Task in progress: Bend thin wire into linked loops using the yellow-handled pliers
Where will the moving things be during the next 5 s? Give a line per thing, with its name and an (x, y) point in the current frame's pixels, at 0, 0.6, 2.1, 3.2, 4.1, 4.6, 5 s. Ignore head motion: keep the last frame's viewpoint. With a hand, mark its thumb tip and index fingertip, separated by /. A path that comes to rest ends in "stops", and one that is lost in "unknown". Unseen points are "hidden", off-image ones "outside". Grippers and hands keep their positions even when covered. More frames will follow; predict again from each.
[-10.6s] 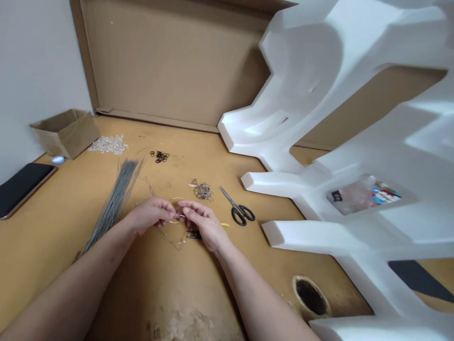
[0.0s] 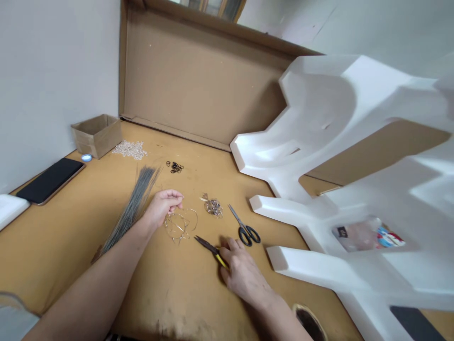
yellow-handled pliers: (216, 252) (215, 205) (202, 210) (202, 209) (204, 210) stops
right hand: (227, 264)/(221, 264) (209, 216)/(209, 218) (195, 219)/(199, 223) (196, 217)/(194, 227) (201, 214)/(190, 226) (202, 216)/(191, 229) (203, 213)/(192, 229)

